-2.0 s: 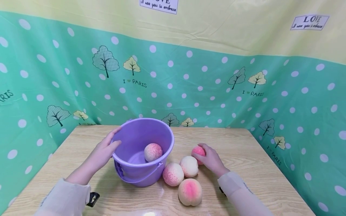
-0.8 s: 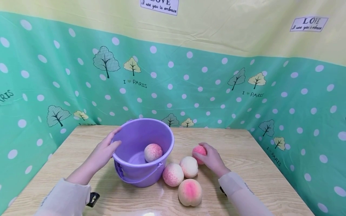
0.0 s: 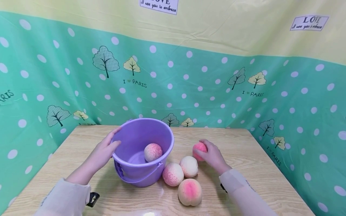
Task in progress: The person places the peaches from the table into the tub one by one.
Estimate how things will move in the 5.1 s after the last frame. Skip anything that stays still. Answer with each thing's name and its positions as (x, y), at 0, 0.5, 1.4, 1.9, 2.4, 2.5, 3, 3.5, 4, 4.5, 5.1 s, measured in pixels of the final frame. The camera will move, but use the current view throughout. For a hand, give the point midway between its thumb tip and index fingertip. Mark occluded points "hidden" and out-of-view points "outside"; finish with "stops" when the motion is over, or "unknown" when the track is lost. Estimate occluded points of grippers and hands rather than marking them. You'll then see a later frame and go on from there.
bright pink peach: (201, 152) (201, 149) (201, 148) (201, 147) (201, 147) (201, 146) (201, 145) (201, 144) (200, 143) (199, 143) (198, 141)
right hand: (195, 145) (196, 144) (195, 142) (197, 142) (197, 141) (196, 141) (196, 141) (195, 140) (195, 139) (194, 138) (192, 136)

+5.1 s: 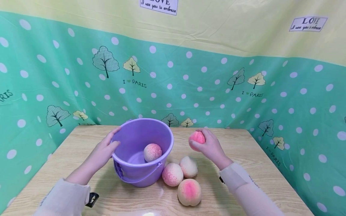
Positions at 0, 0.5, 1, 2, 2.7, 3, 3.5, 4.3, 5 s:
bright pink peach: (197, 141) (196, 140) (196, 139) (195, 136) (194, 135) (193, 135) (191, 134) (189, 133) (186, 132)
right hand: (192, 136) (190, 136) (190, 135) (189, 132) (188, 130) (187, 130) (184, 130) (182, 130) (180, 129)

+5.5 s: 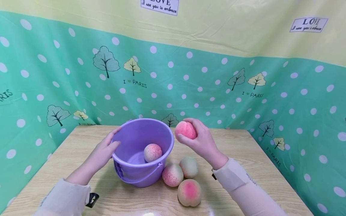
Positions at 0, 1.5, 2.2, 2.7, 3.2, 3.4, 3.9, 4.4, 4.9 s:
bright pink peach: (185, 132) (181, 130) (177, 130) (173, 130) (169, 130) (166, 130) (161, 130) (157, 130) (154, 129)
right hand: (178, 129) (174, 128) (171, 128) (168, 128) (164, 128) (161, 129) (156, 127) (152, 127) (149, 127)

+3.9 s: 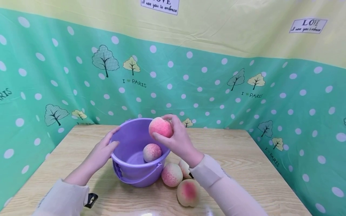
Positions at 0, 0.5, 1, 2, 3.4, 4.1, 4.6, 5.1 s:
bright pink peach: (161, 130) (157, 130) (153, 129) (145, 131) (141, 142) (140, 150) (142, 163) (142, 163)
right hand: (155, 127) (151, 127) (148, 127) (139, 130) (133, 142) (132, 143) (132, 141) (135, 140)

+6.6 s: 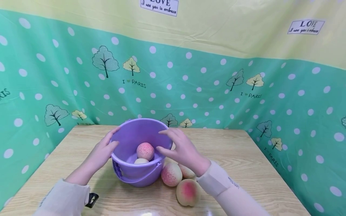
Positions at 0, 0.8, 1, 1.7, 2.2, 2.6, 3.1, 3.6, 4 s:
right hand: (156, 142) (168, 143) (171, 143) (178, 148) (181, 150) (181, 153) (180, 157) stops

